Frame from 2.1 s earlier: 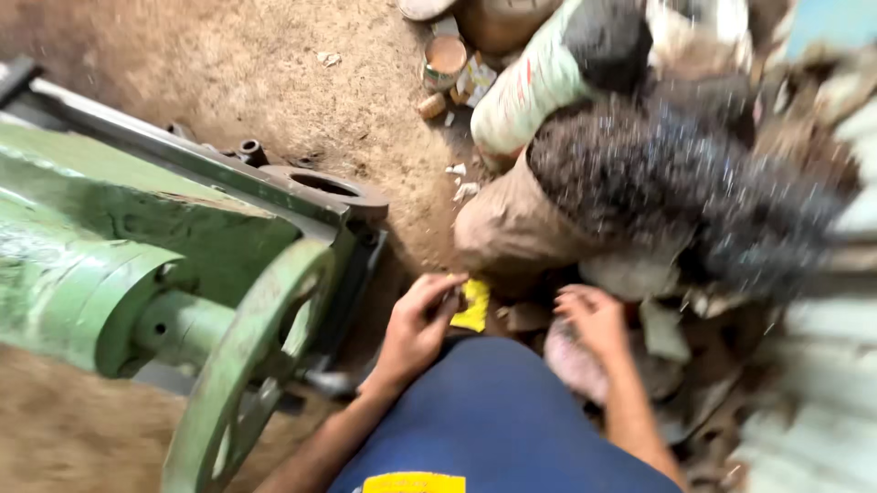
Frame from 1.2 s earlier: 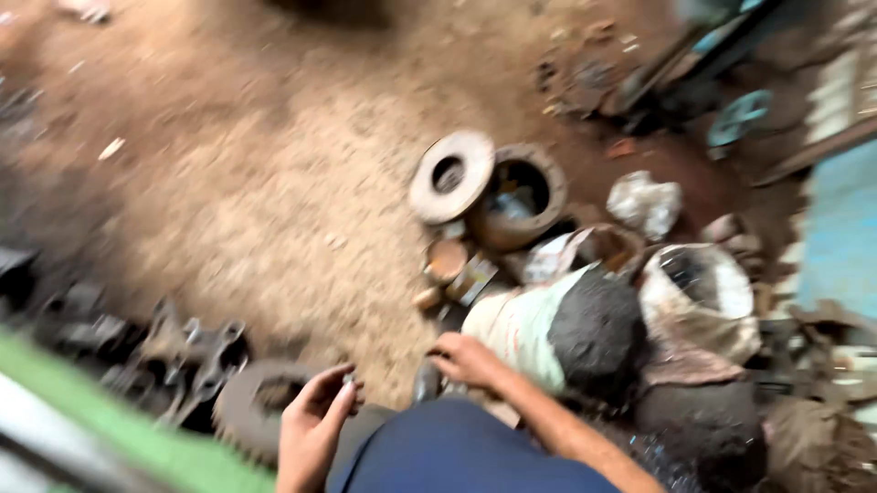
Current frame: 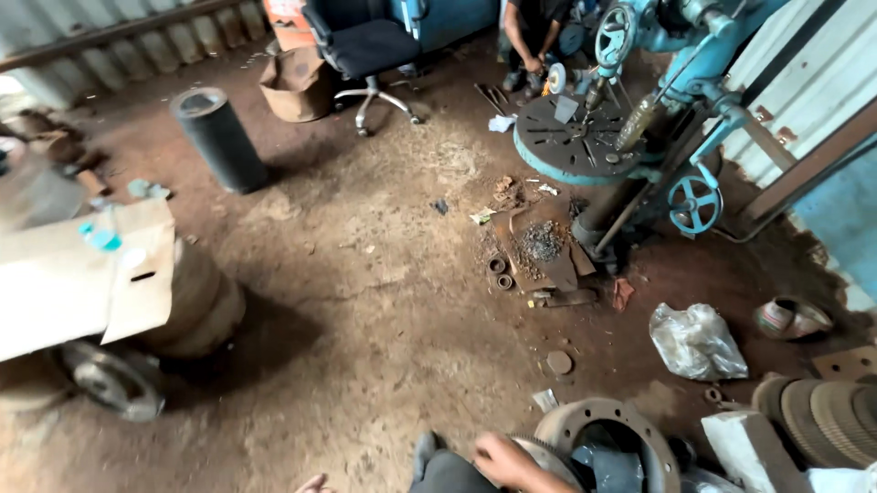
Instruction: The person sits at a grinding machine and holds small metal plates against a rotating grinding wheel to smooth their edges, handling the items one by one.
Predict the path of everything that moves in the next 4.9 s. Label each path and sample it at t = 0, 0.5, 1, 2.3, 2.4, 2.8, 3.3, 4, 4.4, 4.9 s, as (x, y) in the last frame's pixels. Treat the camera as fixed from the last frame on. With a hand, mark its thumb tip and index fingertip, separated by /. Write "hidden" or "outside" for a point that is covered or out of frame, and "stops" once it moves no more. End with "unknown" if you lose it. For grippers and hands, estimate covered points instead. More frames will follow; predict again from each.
small metal tool bit: hidden hidden (313, 75) outside outside outside outside outside outside outside
left hand: (330, 455)/(338, 444) (315, 240)/(322, 243) (311, 68)/(318, 71) outside outside outside outside outside outside outside
right hand: (474, 457)/(474, 452) (403, 244)/(402, 244) (431, 256)/(434, 262) (484, 8)/(478, 23) (477, 25)/(473, 39) (482, 28)/(480, 35) outside outside outside outside

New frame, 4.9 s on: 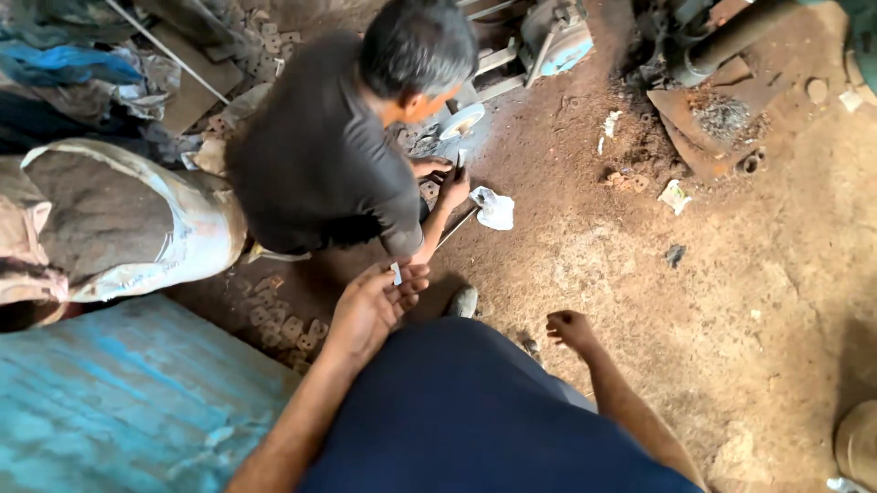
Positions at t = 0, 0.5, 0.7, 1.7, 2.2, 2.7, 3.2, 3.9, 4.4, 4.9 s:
small metal tool bit: (396, 274) (293, 298) (289, 304) (185, 268) hidden hidden hidden hidden (397, 168) (398, 134)
left hand: (390, 273)/(409, 262) (292, 305)/(312, 291) (286, 314)/(306, 303) (173, 265)/(197, 258) (211, 167)/(222, 167) (248, 89)/(252, 97) (280, 77)/(272, 83) (386, 139)/(390, 143) (394, 165)/(395, 170) (392, 133)/(399, 137)
right hand: (547, 317)/(545, 315) (455, 366)/(456, 361) (444, 377)/(445, 373) (425, 351)/(429, 347) (402, 267)/(403, 265) (384, 187)/(394, 191) (346, 162)/(352, 173) (394, 173)/(395, 180) (416, 170)/(419, 175) (399, 142)/(406, 144)

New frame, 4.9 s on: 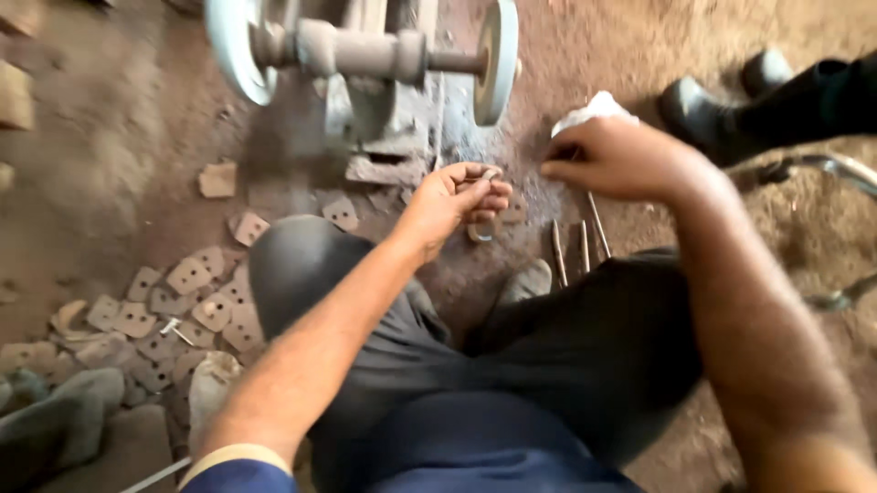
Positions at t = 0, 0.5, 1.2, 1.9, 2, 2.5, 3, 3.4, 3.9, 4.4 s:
small metal tool bit: (489, 175) (490, 152) (489, 156) (498, 142) (498, 140) (493, 136) stops
left hand: (481, 185)/(493, 179) (487, 155)/(487, 153) (494, 145)/(490, 143) (507, 136)/(503, 135) (506, 136)/(501, 134) (500, 134)/(494, 135) stops
right hand: (545, 172)/(547, 163) (499, 168)/(490, 166) (488, 162)/(483, 162) (492, 154)/(486, 155) (492, 153)/(486, 154) (489, 148)/(484, 148) stops

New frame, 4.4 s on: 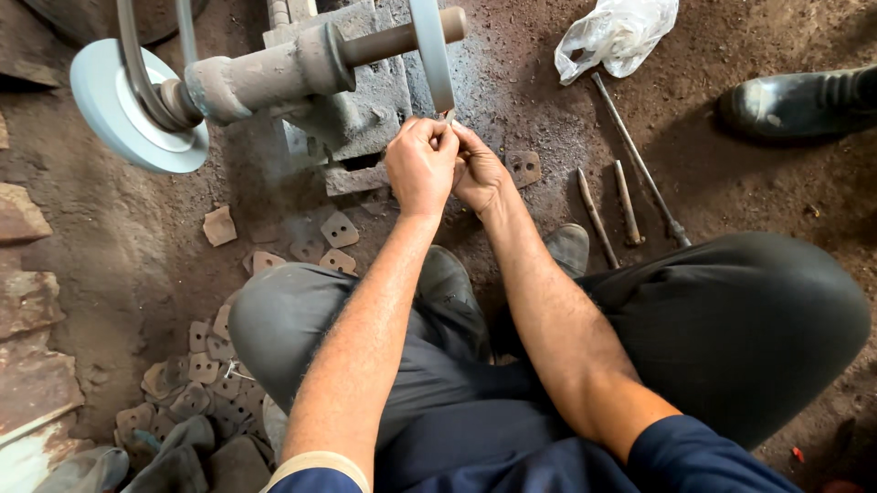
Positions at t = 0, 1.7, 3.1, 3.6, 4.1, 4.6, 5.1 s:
left hand: (449, 129)/(445, 132) (459, 149)/(442, 149) (456, 140)/(451, 143) stops
right hand: (457, 123)/(446, 128) (475, 147)/(457, 147) (464, 136)/(452, 143) stops

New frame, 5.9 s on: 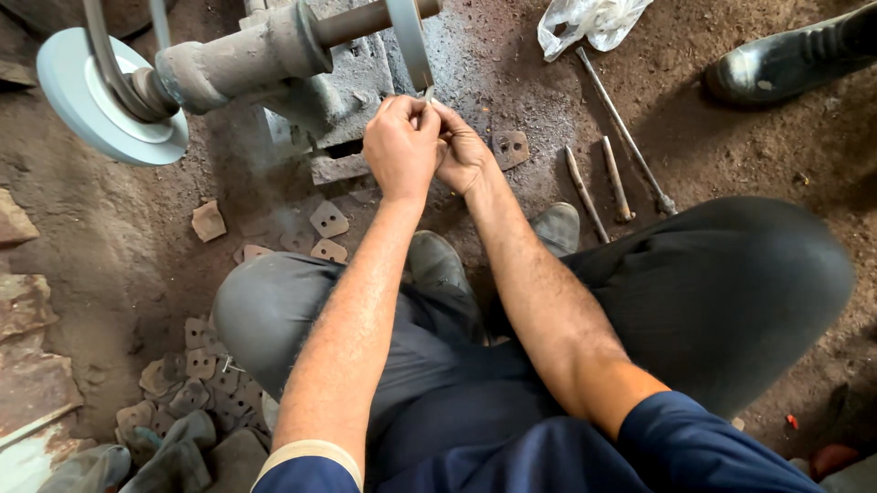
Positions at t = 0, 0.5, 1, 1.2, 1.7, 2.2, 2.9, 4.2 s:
left hand: (428, 107)/(424, 110) (427, 107)/(424, 112) (427, 107)/(424, 111) (430, 106)/(425, 111) (434, 128)/(427, 131) (429, 112)/(422, 116) (423, 106)/(420, 107) (423, 106)/(419, 112)

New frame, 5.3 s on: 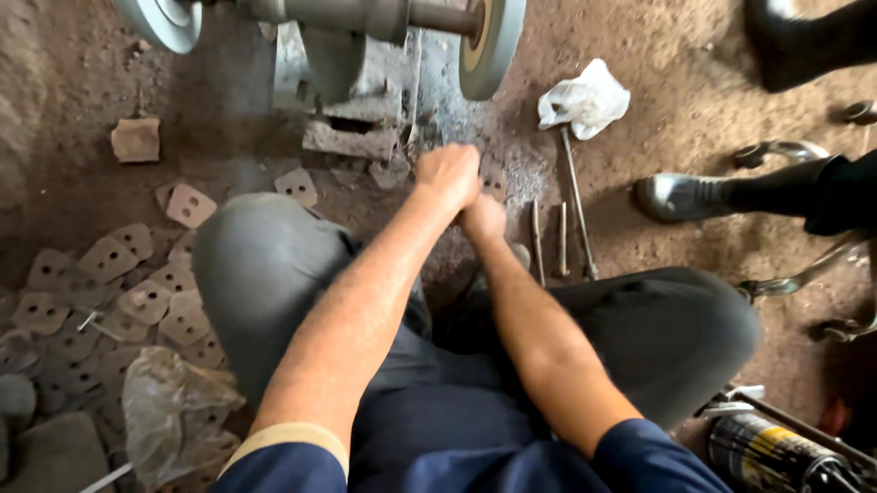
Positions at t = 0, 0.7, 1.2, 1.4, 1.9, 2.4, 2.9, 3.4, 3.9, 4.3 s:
small metal tool bit: hidden hidden (463, 128) (472, 124) (486, 119) (486, 111) stops
left hand: (470, 180)/(465, 175) (462, 184)/(454, 179) (467, 130)/(461, 125) (476, 128)/(473, 120) (490, 124)/(488, 117) (494, 115)/(485, 116) stops
right hand: (459, 207)/(466, 205) (465, 202)/(476, 197) (474, 141)/(468, 129) (476, 139)/(470, 127) (482, 129)/(476, 120) (483, 124)/(472, 121) stops

